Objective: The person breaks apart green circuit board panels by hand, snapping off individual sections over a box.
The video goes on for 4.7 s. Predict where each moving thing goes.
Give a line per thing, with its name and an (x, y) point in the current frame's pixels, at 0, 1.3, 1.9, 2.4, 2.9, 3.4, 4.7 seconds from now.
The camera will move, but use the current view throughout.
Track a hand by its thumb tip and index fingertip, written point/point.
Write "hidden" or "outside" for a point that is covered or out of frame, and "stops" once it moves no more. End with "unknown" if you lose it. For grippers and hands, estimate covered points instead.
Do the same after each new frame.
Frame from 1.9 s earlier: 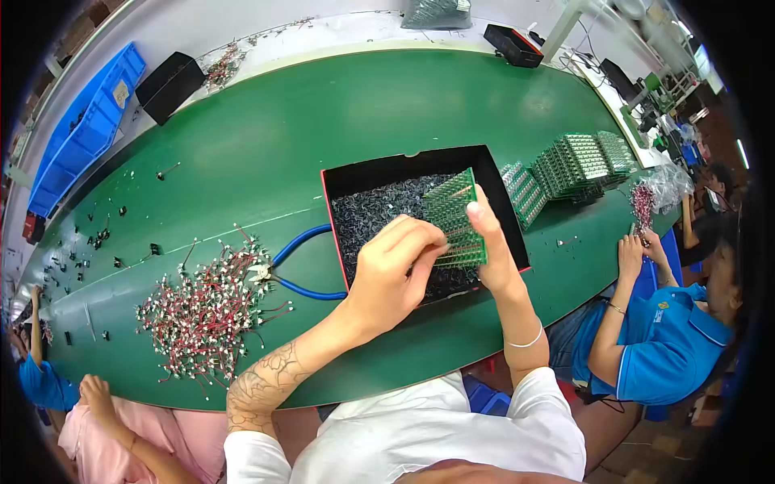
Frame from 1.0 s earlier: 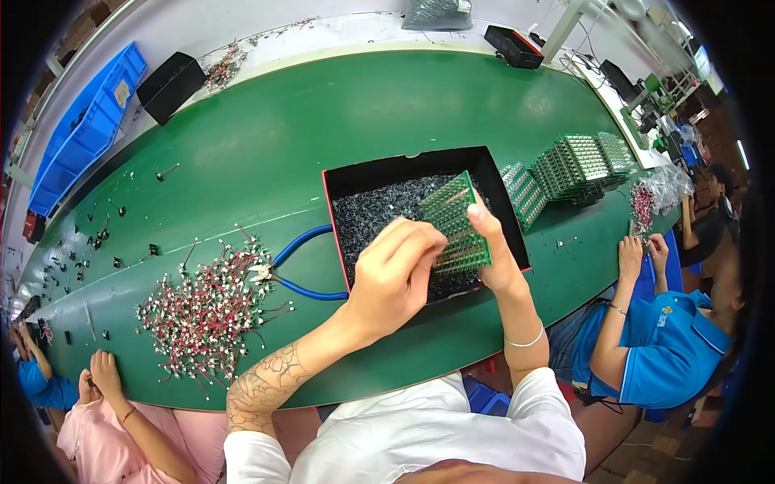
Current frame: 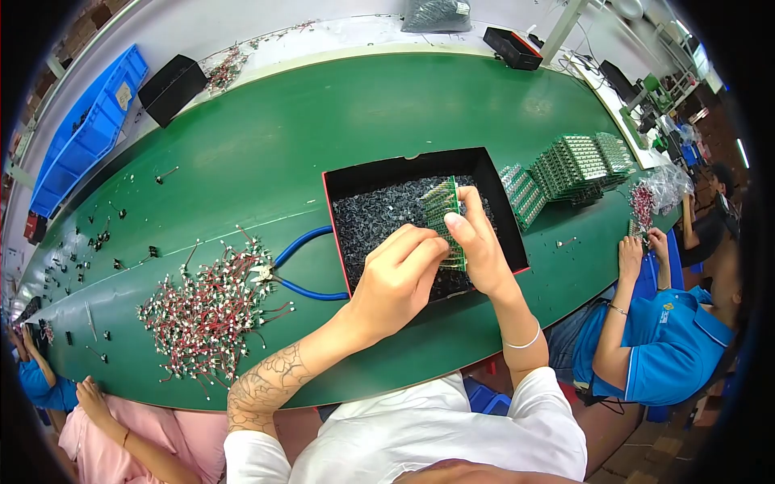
green circuit board panel: (443, 223) (440, 228) (454, 221) (461, 211) (458, 223) (451, 226) (460, 224)
left hand: (436, 255)/(446, 250) (435, 255)/(442, 250) (419, 236)/(428, 224) (444, 256)/(460, 209) (468, 305)/(484, 232) (551, 310)/(575, 213) (445, 226)/(455, 214)
right hand: (445, 217)/(448, 203) (447, 218)/(440, 205) (467, 209)/(444, 196) (461, 233)/(449, 218) (480, 218)/(448, 213) (470, 219)/(447, 186) (468, 208)/(455, 200)

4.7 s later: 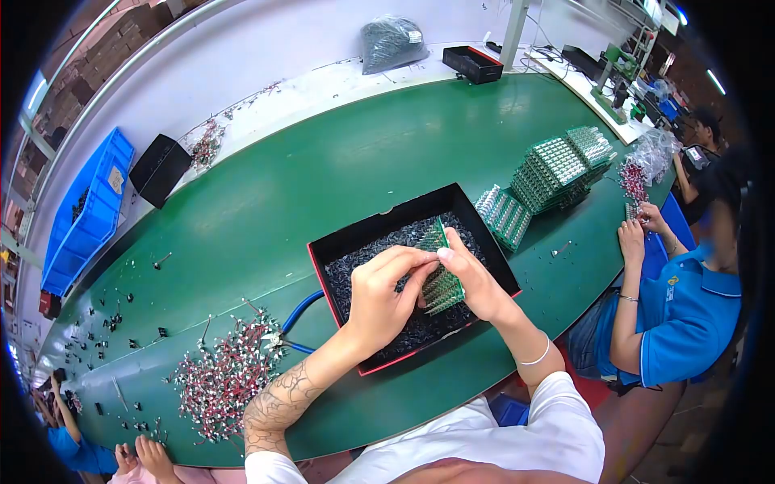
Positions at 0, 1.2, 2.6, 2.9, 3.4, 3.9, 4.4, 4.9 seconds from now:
right hand: (443, 250)/(432, 242) (440, 251)/(429, 238) (448, 240)/(426, 239) (449, 241)/(428, 240) (457, 239)/(427, 241) (453, 240)/(425, 244) (456, 232)/(434, 234) (448, 239)/(434, 232)

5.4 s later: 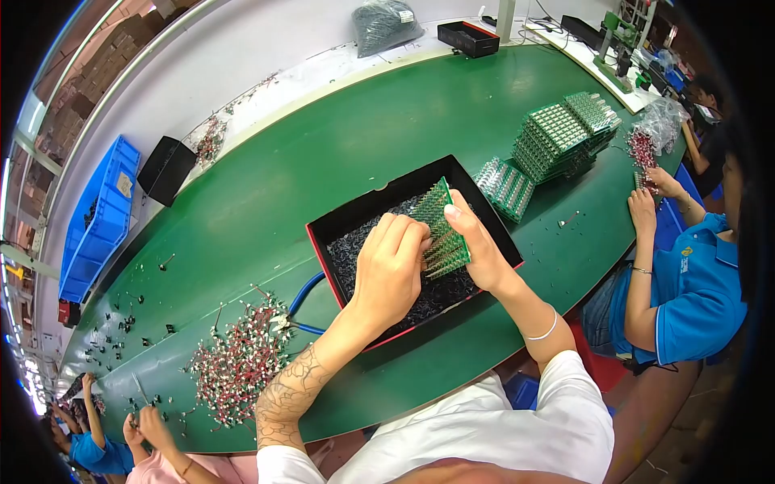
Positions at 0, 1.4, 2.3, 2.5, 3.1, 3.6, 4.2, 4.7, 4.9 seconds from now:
green circuit board panel: (440, 229) (452, 222) (459, 223) (459, 228) (462, 225) (460, 228) (467, 232) stops
right hand: (447, 209)/(431, 208) (467, 193)/(443, 202) (470, 187)/(436, 211) (467, 193)/(435, 220) (474, 186)/(436, 213) (469, 195)/(432, 219) (476, 192)/(440, 220) (474, 196)/(430, 224) (472, 196)/(434, 227)

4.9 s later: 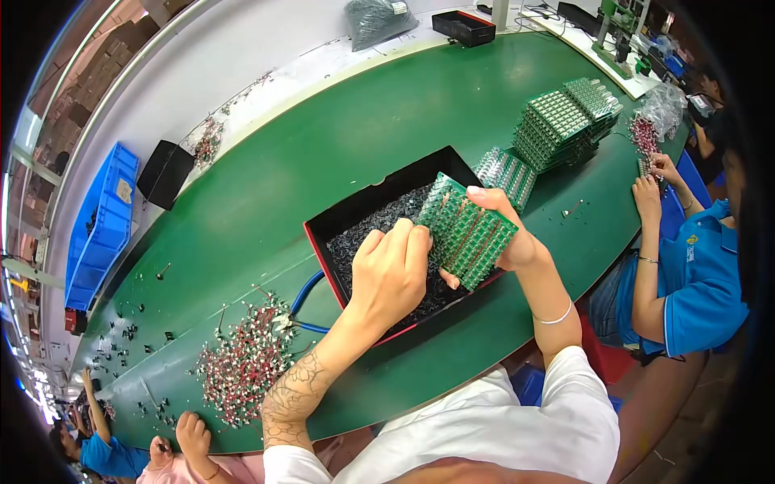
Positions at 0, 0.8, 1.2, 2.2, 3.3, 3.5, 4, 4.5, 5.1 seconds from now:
green circuit board panel: (466, 231) (457, 233) (458, 233) (459, 225) (452, 237) (448, 242) (453, 239) (451, 245) (443, 246)
right hand: (471, 190)/(433, 224) (458, 199)/(433, 232) (460, 198)/(435, 232) (465, 190)/(436, 220) (454, 211)/(431, 229) (445, 219)/(428, 227) (450, 217)/(422, 223) (448, 223)/(416, 220) (438, 222)/(419, 231)

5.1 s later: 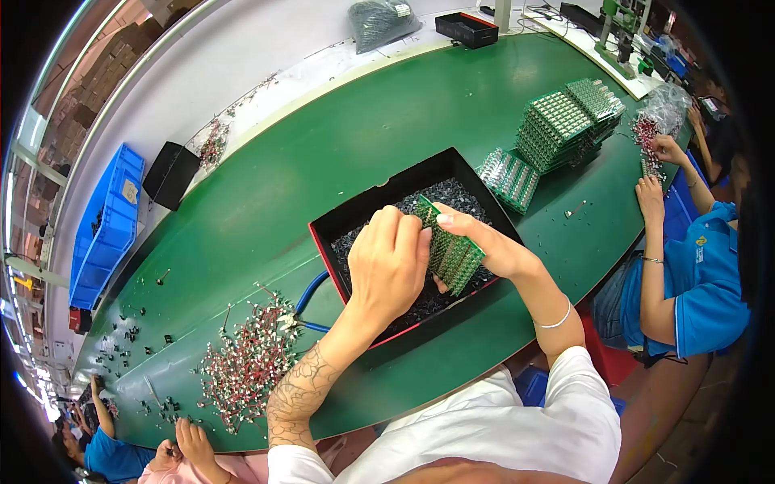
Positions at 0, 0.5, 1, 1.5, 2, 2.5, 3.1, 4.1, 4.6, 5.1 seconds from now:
green circuit board panel: (447, 244) (443, 247) (443, 250) (446, 251) (447, 255) (451, 248) (454, 247) (460, 234) stops
left hand: (420, 233)/(416, 234) (421, 234)/(418, 238) (417, 236)/(418, 239) (411, 237)/(409, 237) (416, 235)/(417, 234) (400, 223)/(393, 226) (409, 236)/(405, 238) (402, 230)/(397, 231) (411, 228)/(406, 229) (396, 225)/(394, 223)
right hand: (441, 221)/(423, 230) (436, 223)/(427, 230) (437, 227)/(425, 230) (442, 226)/(419, 226) (441, 228)/(416, 242) (450, 218)/(420, 252) (453, 210)/(428, 249) (466, 199)/(434, 232) (471, 195)/(435, 221) (472, 196)/(438, 223)

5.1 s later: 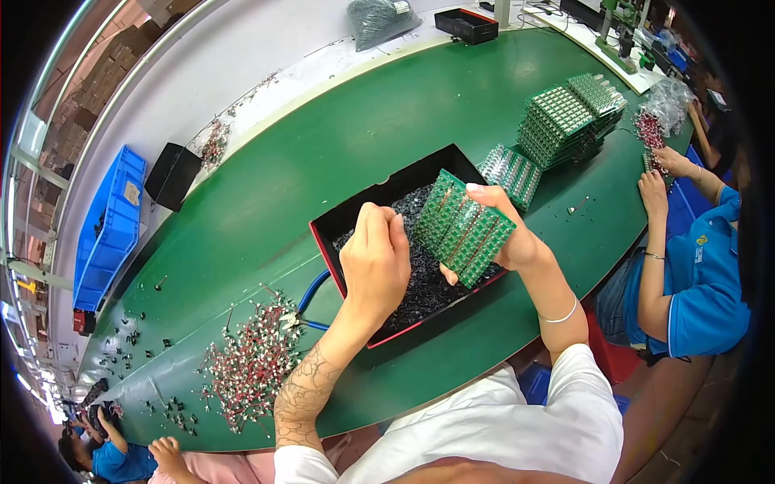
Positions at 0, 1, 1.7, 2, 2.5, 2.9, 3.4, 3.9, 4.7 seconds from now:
green circuit board panel: (464, 227) (456, 245) (446, 248) (458, 233) (469, 216) (466, 218) (445, 207) (426, 223) (479, 174)
left hand: (398, 222)/(397, 220) (417, 227)/(408, 226) (412, 227)/(408, 227) (401, 230)/(399, 229) (424, 234)/(425, 231) (421, 232)/(426, 227) (412, 236)/(406, 231) (422, 257)/(420, 242) (424, 240)/(419, 235)
right hand: (473, 192)/(440, 219) (450, 219)/(429, 237) (438, 228)/(432, 236) (461, 205)/(437, 228) (481, 182)/(441, 205) (478, 187)/(440, 209) (446, 212)/(436, 187) (433, 261)/(410, 200) (533, 148)/(454, 143)

